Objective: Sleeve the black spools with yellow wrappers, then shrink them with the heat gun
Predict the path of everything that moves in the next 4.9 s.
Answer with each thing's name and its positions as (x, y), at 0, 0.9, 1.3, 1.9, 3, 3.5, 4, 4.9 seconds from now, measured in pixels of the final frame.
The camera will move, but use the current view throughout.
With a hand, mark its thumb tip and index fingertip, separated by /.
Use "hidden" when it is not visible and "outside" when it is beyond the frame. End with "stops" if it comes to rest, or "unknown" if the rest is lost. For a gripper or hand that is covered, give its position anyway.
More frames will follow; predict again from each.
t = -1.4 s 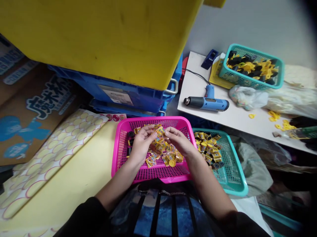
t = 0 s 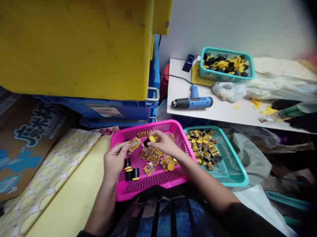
black spool with yellow cap: (150, 140) (170, 143) (167, 146) (169, 149) hidden hidden hidden hidden
yellow printed wrapper: (134, 144) (161, 144) (162, 148) (164, 150) hidden hidden hidden hidden
black spool with yellow cap: (127, 143) (127, 143) (127, 143) (127, 143) (135, 140) (174, 141) (165, 144) (160, 151)
left hand: (129, 144)/(129, 142) (158, 145)/(158, 140) (168, 150)/(165, 142) (172, 153)/(169, 146) (135, 160)/(138, 160) (146, 148)/(149, 145) (158, 144)/(160, 140) (159, 146)/(163, 148)
right hand: (146, 145)/(147, 137) (171, 145)/(169, 139) (173, 141)/(161, 140) (176, 145)/(163, 141) (133, 144)/(135, 138) (173, 145)/(170, 141) (163, 148)/(162, 142) (170, 147)/(165, 142)

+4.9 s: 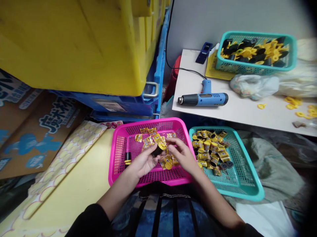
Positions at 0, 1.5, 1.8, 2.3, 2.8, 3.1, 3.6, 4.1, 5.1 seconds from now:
black spool with yellow cap: (158, 149) (171, 148) (177, 153) (177, 155) (174, 149) (174, 154) (175, 163) (171, 147) (173, 147)
yellow printed wrapper: hidden hidden hidden hidden (160, 142) (161, 147) (159, 155) (155, 149) (169, 147)
left hand: (157, 145)/(161, 147) (147, 142)/(148, 140) (145, 140)/(146, 137) (144, 139)/(145, 141) (164, 151)/(158, 139) (160, 152)/(157, 145) (157, 161)/(155, 153) (151, 151)/(153, 145) (179, 153)/(177, 142)
right hand: (167, 146)/(164, 141) (172, 151)/(171, 144) (178, 154)/(173, 151) (175, 145)/(176, 152) (162, 145)/(163, 148) (163, 151)/(165, 155) (160, 162)/(165, 165) (176, 154)/(172, 141) (186, 143)/(166, 136)

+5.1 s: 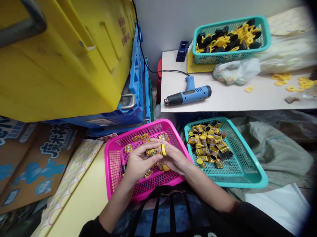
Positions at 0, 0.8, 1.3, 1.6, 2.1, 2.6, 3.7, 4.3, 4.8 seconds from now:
black spool with yellow cap: (158, 151) (168, 158) (172, 154) hidden hidden hidden hidden hidden hidden
yellow printed wrapper: (153, 152) (165, 158) (168, 154) hidden hidden hidden hidden hidden hidden
yellow printed wrapper: hidden hidden hidden hidden hidden hidden (148, 147) (137, 139) (132, 143)
left hand: (163, 156)/(160, 146) (177, 163)/(173, 154) (163, 162)/(160, 141) (130, 159)/(130, 158) (141, 163)/(141, 157) (148, 174)/(151, 171) (146, 150)/(145, 149) (139, 143)/(136, 137) (133, 145)/(129, 139)
right hand: (166, 145)/(151, 141) (172, 157)/(159, 147) (178, 162)/(177, 148) (187, 151)/(188, 146) (155, 137)/(159, 132) (157, 146)/(158, 147) (148, 155)/(147, 145) (140, 142)/(148, 144) (142, 140)/(153, 146)

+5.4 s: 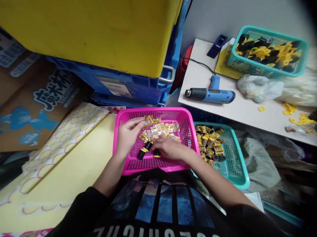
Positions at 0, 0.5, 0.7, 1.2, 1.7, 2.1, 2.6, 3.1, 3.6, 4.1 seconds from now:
black spool with yellow cap: (157, 153) (176, 124) (174, 128) (173, 125) (170, 134) (170, 135) (199, 138) hidden hidden hidden
yellow printed wrapper: (148, 121) (149, 128) (155, 128) (162, 127) (159, 136) (159, 136) (191, 137) hidden hidden hidden
left hand: (145, 121)/(145, 118) (148, 126)/(149, 124) (151, 126)/(154, 123) (158, 131)/(160, 122) (168, 142)/(167, 131) (169, 141)/(165, 131) (171, 144)/(173, 121) (151, 150)/(155, 148) (152, 146)/(154, 147) (160, 132)/(155, 124)
right hand: (157, 150)/(152, 152) (174, 128)/(177, 120) (172, 131)/(173, 125) (167, 133)/(170, 124) (173, 132)/(159, 128) (179, 127)/(163, 128) (197, 145)/(198, 135) (162, 130)/(162, 129) (164, 125)/(166, 122) (163, 132)/(162, 133)

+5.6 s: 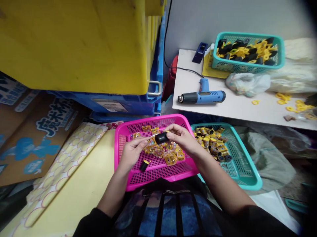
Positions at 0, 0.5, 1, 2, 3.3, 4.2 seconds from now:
black spool with yellow cap: (162, 138) (157, 140) (157, 145) hidden hidden hidden
left hand: (148, 140)/(150, 138) (157, 147)/(155, 135) (161, 151)/(158, 140) (147, 147)/(150, 145) (142, 166)/(147, 161) (164, 157)/(163, 161)
right hand: (166, 135)/(165, 133) (156, 146)/(160, 137) (162, 143)/(154, 138) (195, 145)/(197, 136) (155, 160)/(156, 159) (170, 149)/(173, 158)

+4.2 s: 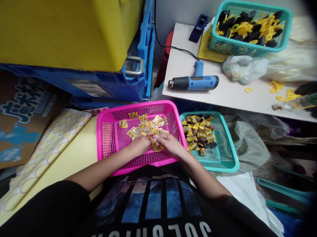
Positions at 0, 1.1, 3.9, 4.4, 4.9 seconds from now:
small white plastic bag: (244, 68) (244, 68) hidden hidden (235, 75)
right hand: (155, 136)/(158, 145) (163, 129)/(162, 128) unknown

